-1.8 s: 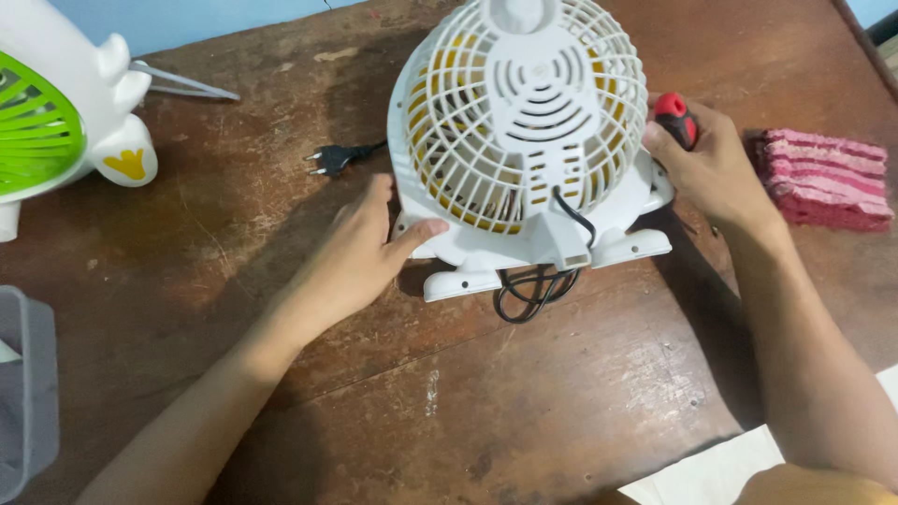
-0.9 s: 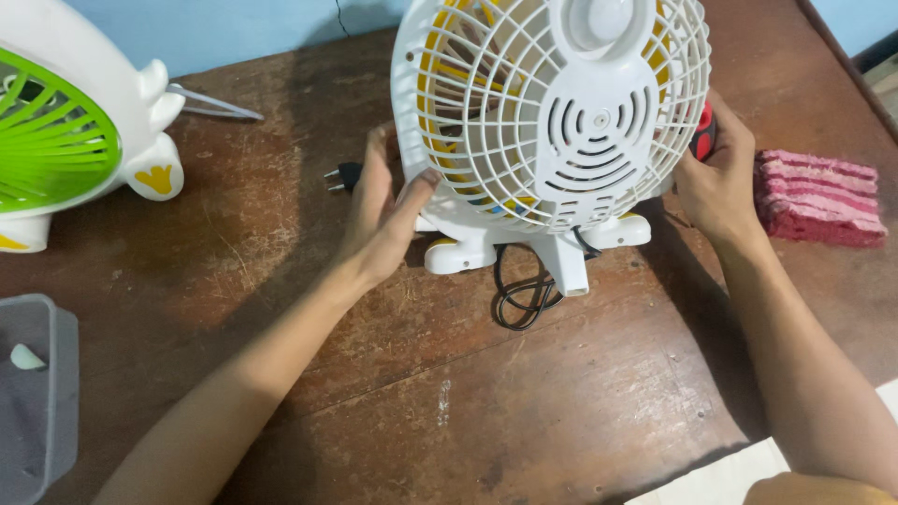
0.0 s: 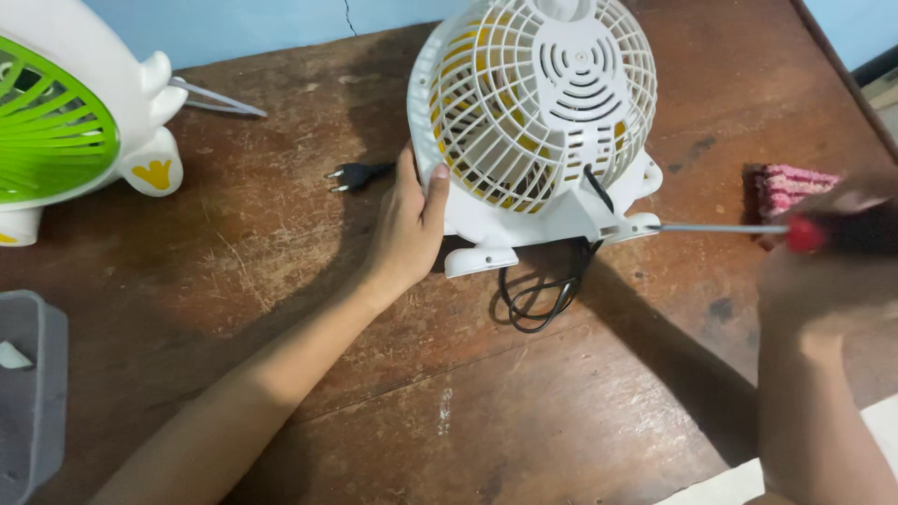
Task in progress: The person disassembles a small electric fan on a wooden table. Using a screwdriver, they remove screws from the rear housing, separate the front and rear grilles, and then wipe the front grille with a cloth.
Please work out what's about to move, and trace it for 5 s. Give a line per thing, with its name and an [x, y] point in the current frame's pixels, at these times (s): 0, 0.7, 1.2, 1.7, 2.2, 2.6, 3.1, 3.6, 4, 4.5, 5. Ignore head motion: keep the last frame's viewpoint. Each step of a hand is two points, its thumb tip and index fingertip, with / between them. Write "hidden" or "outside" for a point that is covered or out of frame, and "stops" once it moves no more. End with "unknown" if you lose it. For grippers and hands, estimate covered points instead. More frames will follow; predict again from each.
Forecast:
white fan rear housing with motor, blades and cord: [533, 123] [531, 116] [531, 113] [529, 115] [528, 114] [529, 113] [530, 113] [528, 114] [527, 115] [521, 120] [568, 118]
yellow and blue fan front grille: hidden hidden hidden hidden hidden hidden hidden hidden hidden [405, 137] [458, 134]
red and black screwdriver: [800, 233] [568, 227] [549, 235] [544, 235] [532, 237] [534, 239] [521, 240] [522, 233] [522, 241] [629, 206] [738, 168]
left hand: [442, 166]/[428, 128] [481, 209]/[435, 131] [480, 221]/[434, 130] [476, 222]/[436, 133] [508, 301]/[492, 250] [490, 284]/[490, 258] [495, 278]/[494, 256] [493, 252]/[491, 239] [452, 174]/[410, 139] [451, 163]/[424, 129] [479, 214]/[445, 93]
right hand: [857, 221]/[844, 188] [531, 239]/[556, 205] [511, 262]/[562, 204] [531, 270]/[545, 198] [531, 262]/[547, 191] [544, 276]/[558, 198] [535, 274]/[533, 208] [524, 274]/[534, 196] [524, 279]/[532, 212] [639, 213]/[724, 154] [820, 164]/[882, 134]

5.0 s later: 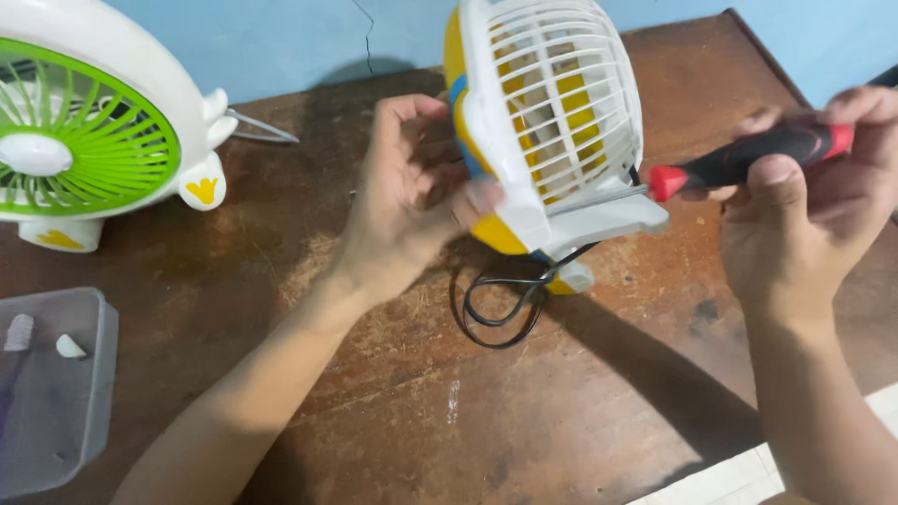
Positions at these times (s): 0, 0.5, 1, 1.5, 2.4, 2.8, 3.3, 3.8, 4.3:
white fan rear housing with motor, blades and cord: [554, 126] [669, 97] [637, 56] [606, 44] [628, 52] [630, 55] [637, 69] [631, 73] [690, 92]
yellow and blue fan front grille: [470, 140] [590, 88] [542, 48] [505, 48] [545, 54] [552, 57] [513, 42] [529, 48] [597, 46]
red and black screwdriver: [702, 173] [737, 181] [700, 83] [659, 76] [707, 82] [709, 86] [733, 114] [708, 186] [656, 243]
left hand: [488, 197]/[458, 112] [639, 91]/[638, 17] outside outside [626, 30]/outside [601, 46]/outside [558, 4]/outside [583, 42]/outside [630, 144]/[673, 142]
right hand: [764, 166]/[811, 140] [779, 198]/[828, 194] [733, 106]/[718, 89] [659, 102]/[696, 62] [686, 107]/[713, 80] [705, 96]/[712, 102] [722, 141]/[723, 130] [706, 210]/[718, 209] [647, 257]/[651, 221]

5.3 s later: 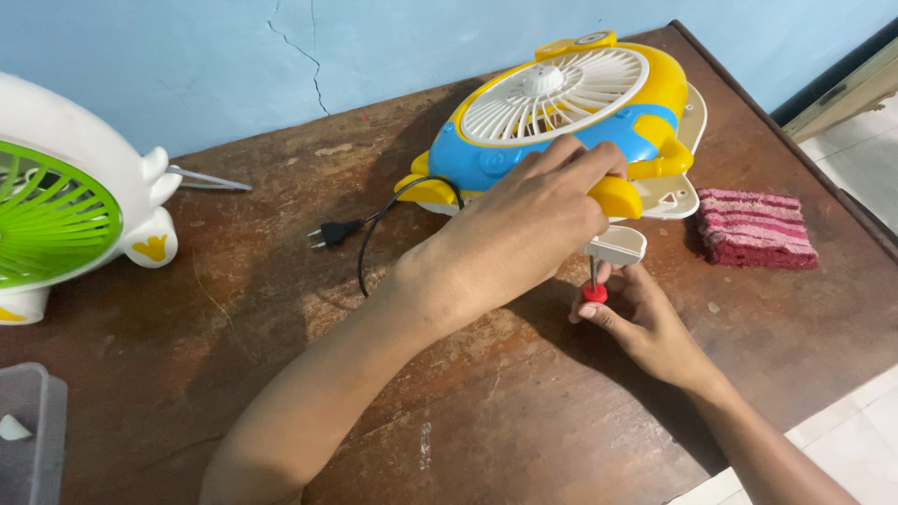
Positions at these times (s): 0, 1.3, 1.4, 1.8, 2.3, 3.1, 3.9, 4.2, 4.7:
white fan rear housing with motor, blades and cord: [652, 168] [642, 146] [642, 148] [645, 153] [649, 160] [616, 192] [593, 151] [577, 141] [551, 118]
yellow and blue fan front grille: [558, 115] [546, 104] [546, 106] [545, 107] [547, 108] [555, 98] [542, 57] [464, 77] [332, 92]
red and black screwdriver: [595, 292] [619, 286] [621, 283] [626, 279] [607, 289] [639, 290] [679, 251] [688, 235] hidden
left hand: [562, 236]/[569, 232] [581, 220]/[595, 202] [554, 218]/[589, 207] [560, 213]/[596, 205] [568, 213]/[592, 204] [576, 206]/[621, 192] [589, 79]/[639, 13] [398, 76]/[370, 44] [263, 177]/[210, 181]
right hand: [585, 307]/[592, 283] [611, 258]/[582, 255] [616, 248]/[586, 250] [609, 240]/[592, 244] [598, 236]/[589, 229] [637, 235]/[640, 208] [654, 214]/[656, 189] [681, 184]/[659, 180] [743, 170]/[744, 159]

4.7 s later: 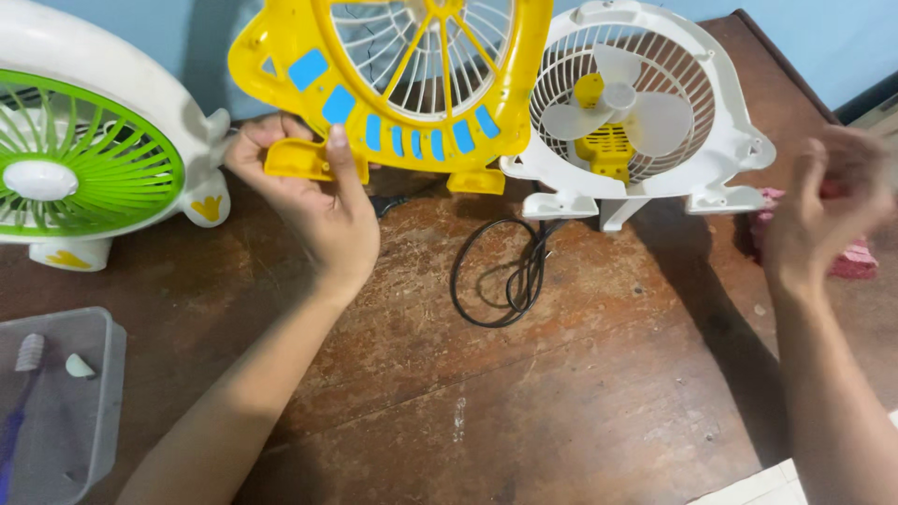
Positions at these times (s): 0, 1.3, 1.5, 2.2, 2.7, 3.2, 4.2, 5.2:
white fan rear housing with motor, blades and cord: [629, 112] [629, 112] [629, 112] [629, 112] [629, 112] [629, 112] [629, 112] [669, 67]
yellow and blue fan front grille: [407, 56] [394, 168] [399, 164] [419, 167] [417, 162] [425, 168] stops
red and black screwdriver: hidden [552, 278] [464, 267] [61, 336] [23, 370] [297, 343] [506, 329] [506, 329]
left hand: [336, 135]/[288, 136] [304, 231]/[296, 249] [307, 231]/[298, 245] [323, 217]/[311, 225] [319, 223]/[304, 234] [323, 220]/[284, 211] [415, 171]/[380, 128] [575, 104]/[562, 72]
right hand: [806, 160]/[809, 149] [491, 318]/[495, 295] [392, 317]/[385, 299] outside outside [222, 406]/[181, 387] [637, 185]/[637, 161] [755, 99]/[768, 95]

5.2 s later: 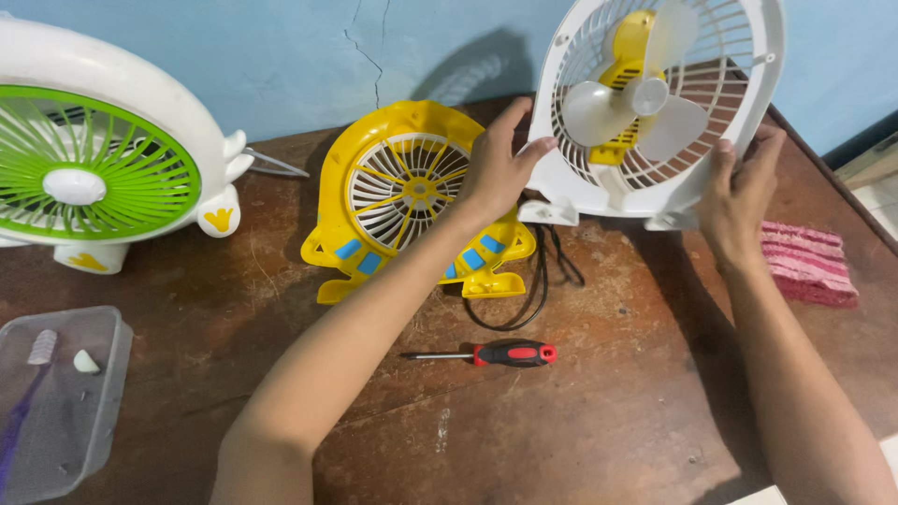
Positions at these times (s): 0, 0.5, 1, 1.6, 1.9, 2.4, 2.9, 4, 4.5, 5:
white fan rear housing with motor, blades and cord: [652, 105] [671, 88] [656, 83] [657, 85] [655, 85] [675, 92] [644, 86] [630, 98] stops
yellow and blue fan front grille: [417, 196] [417, 196] [417, 196] [417, 196] [414, 195] [410, 183] [386, 189] [388, 183] [390, 183] [403, 184]
left hand: [552, 144]/[541, 114] [561, 120]/[550, 85] [529, 130]/[518, 90] [358, 176]/[326, 140] [356, 195]/[315, 143] [335, 176]/[314, 142] [306, 188]/[277, 150] [305, 179]/[280, 141] [307, 180]/[279, 140] [320, 179]/[298, 136]
right hand: [724, 142]/[735, 139] [723, 143]/[744, 136] [690, 151]/[727, 134] [703, 148]/[750, 121] [704, 152]/[743, 118] [688, 163]/[742, 128] [693, 128]/[724, 109] [699, 107]/[738, 96] [747, 114]/[811, 94] [692, 120]/[756, 96]

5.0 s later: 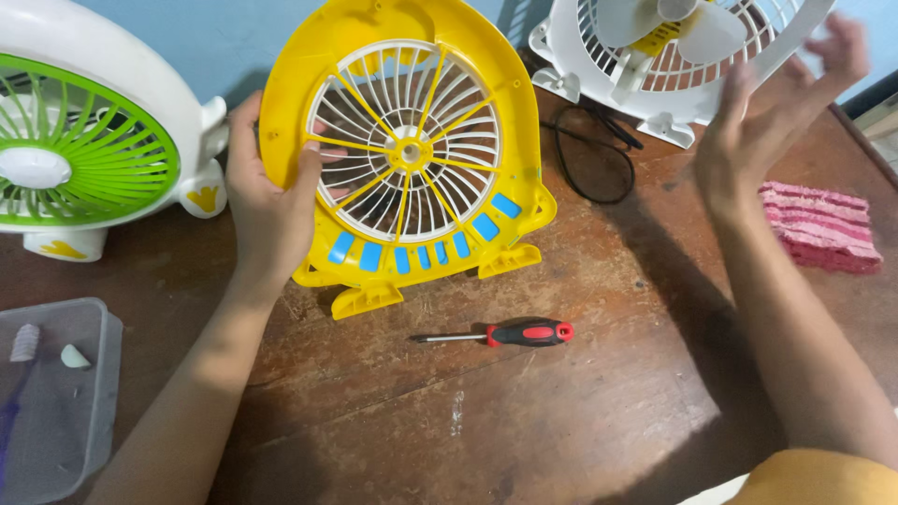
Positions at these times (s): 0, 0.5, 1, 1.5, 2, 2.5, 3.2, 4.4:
yellow and blue fan front grille: [407, 151] [409, 122] [437, 93] [519, 252] [519, 267] stops
red and black screwdriver: [500, 334] [505, 333] [703, 200] [646, 174] [625, 192] stops
left hand: [315, 145]/[289, 94] [312, 109]/[272, 52] [335, 129]/[294, 80] [540, 336]/[590, 341] [560, 371]/[565, 325] [519, 300]/[510, 233] [518, 303]/[521, 246] [527, 317]/[523, 244]
right hand: [735, 71]/[812, 40] [508, 350]/[504, 320] [722, 187]/[702, 175] [653, 198]/[659, 164] [631, 198]/[645, 162] [527, 295]/[528, 239] [532, 282]/[544, 242] [525, 287]/[537, 245]

